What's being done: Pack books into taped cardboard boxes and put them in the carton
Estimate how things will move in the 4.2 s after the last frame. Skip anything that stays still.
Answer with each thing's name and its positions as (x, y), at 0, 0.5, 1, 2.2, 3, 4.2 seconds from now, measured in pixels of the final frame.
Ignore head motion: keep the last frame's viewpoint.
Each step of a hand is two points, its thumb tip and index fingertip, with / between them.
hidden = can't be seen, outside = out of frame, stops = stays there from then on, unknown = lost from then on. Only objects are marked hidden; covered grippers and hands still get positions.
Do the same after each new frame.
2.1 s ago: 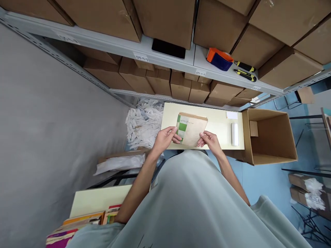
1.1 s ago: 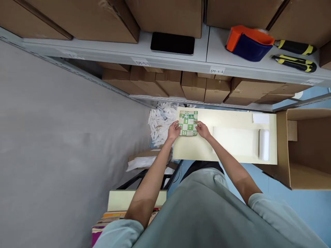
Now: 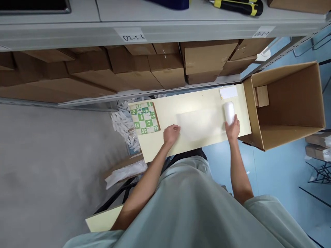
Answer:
green checkered book: (144, 118) (144, 118) (144, 118) (133, 113) (171, 134) (177, 134)
white foam wrap roll: (229, 114) (214, 119) (236, 111) (237, 116) stops
left hand: (179, 127)/(179, 129) (154, 135)/(153, 137) (157, 135)/(156, 136) (126, 120)/(121, 117) (164, 140)/(165, 139) (176, 138)/(177, 139)
right hand: (226, 123)/(235, 115) (213, 126)/(220, 118) (235, 120)/(242, 111) (156, 134)/(155, 129) (178, 134)/(179, 134) (179, 142)/(179, 136)

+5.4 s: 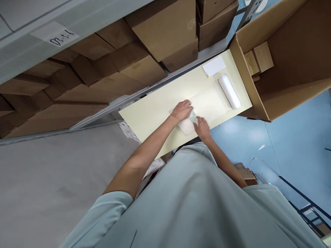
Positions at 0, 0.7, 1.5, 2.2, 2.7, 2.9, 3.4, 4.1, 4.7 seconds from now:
yellow and black utility knife: outside outside outside (197, 106) (194, 106) (196, 107) (204, 119) (216, 97) outside
left hand: (189, 112)/(193, 111) (185, 77)/(190, 72) (176, 88)/(181, 84) (194, 113)/(196, 111) (194, 114)/(195, 108) (194, 114)/(195, 108) (194, 114)/(195, 109) (193, 97)/(196, 88) (158, 57)/(159, 42)
right hand: (195, 123)/(195, 118) (193, 74)/(191, 65) outside (198, 110)/(199, 104) (198, 110)/(197, 106) (200, 113)/(199, 108) (209, 127)/(206, 120) (217, 105)/(218, 96) outside

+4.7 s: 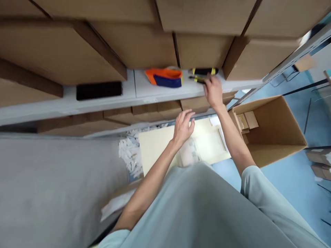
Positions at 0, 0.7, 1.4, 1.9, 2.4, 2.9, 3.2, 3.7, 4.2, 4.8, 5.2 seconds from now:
green checkered book: (188, 152) (188, 151) (167, 170) (149, 188) (156, 186) (147, 188) (155, 174) (163, 184) (168, 184) (169, 177) (171, 183)
yellow and black utility knife: (200, 80) (204, 80) (208, 81) stops
left hand: (192, 120)/(194, 114) (187, 154)/(183, 156) (162, 172)/(162, 161) (152, 184)/(153, 167) (155, 178)/(160, 166) (157, 176)/(155, 167) (170, 180)/(164, 169) (151, 183)/(160, 172) (153, 187)/(160, 185) (176, 186)/(181, 177) (162, 181)/(167, 168)
right hand: (205, 85)/(202, 81) (195, 157)/(196, 150) (189, 152)/(188, 155) (157, 181)/(165, 171) (172, 166)/(176, 164) (157, 190)/(161, 173) (151, 184)/(164, 168) (178, 166)/(178, 164) (178, 164)/(180, 156) (171, 177)/(173, 171) (183, 175)/(179, 169)

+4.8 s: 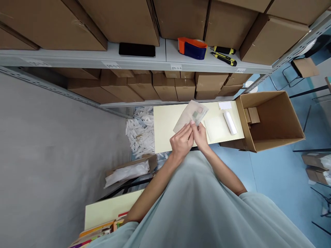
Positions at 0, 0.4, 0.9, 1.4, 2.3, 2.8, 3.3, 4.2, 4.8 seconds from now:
green checkered book: (190, 117) (191, 126) (189, 120) (186, 122) (184, 119) (179, 130) (165, 120) (165, 113) (165, 113)
left hand: (193, 131)/(196, 127) (182, 124)/(183, 123) (183, 128)/(179, 123) (179, 128)/(176, 122) (175, 121)/(175, 124) (169, 128)/(171, 127) (162, 125)/(158, 117) (156, 144)/(155, 136) (160, 228)/(151, 221)
right hand: (190, 120)/(189, 123) (200, 120)/(194, 123) (195, 126)/(196, 122) (196, 127)/(196, 120) (193, 119)/(193, 125) (191, 120)/(187, 126) (171, 120)/(169, 118) (173, 135)/(174, 131) (155, 227)/(154, 216)

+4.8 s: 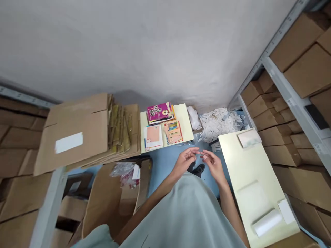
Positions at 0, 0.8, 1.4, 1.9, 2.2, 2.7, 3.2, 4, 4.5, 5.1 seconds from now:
cardboard box with white label: (73, 134) (73, 134) (67, 136) (142, 119) (190, 149) (238, 167) (264, 177) (268, 180) (277, 182) (274, 186)
left hand: (198, 158)/(200, 149) (54, 168)/(63, 163) (40, 164)/(43, 164) (71, 142)/(95, 138) (137, 145)/(144, 140) (222, 153)/(221, 146) (258, 149)/(256, 145) (286, 162)/(280, 155) (278, 161)/(274, 158) (269, 167)/(267, 163)
right hand: (204, 156)/(202, 151) (83, 157)/(95, 158) (28, 170)/(59, 173) (164, 150)/(180, 145) (218, 192)/(233, 190) (280, 240)/(282, 235) (286, 232)/(285, 234) (292, 225)/(280, 229) outside outside/(314, 239)

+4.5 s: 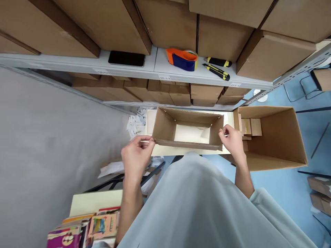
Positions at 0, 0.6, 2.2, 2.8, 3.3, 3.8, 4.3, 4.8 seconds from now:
cardboard box with white label: (188, 129) (190, 132) (201, 129) (188, 130) (175, 133) (172, 131) (176, 130) (178, 131)
left hand: (152, 139)/(151, 138) (163, 143)/(159, 143) (206, 136)/(219, 126) (201, 138)/(215, 126) (210, 142)/(221, 135) (140, 142)/(140, 143) (145, 139)/(148, 130) (146, 145)/(149, 133)
right hand: (220, 130)/(224, 136) (225, 127)/(223, 131) (231, 139)/(235, 136) (218, 130)/(218, 127) (206, 130)/(203, 129) (202, 126)/(204, 125) (204, 136)/(206, 135) (207, 111)/(211, 112)

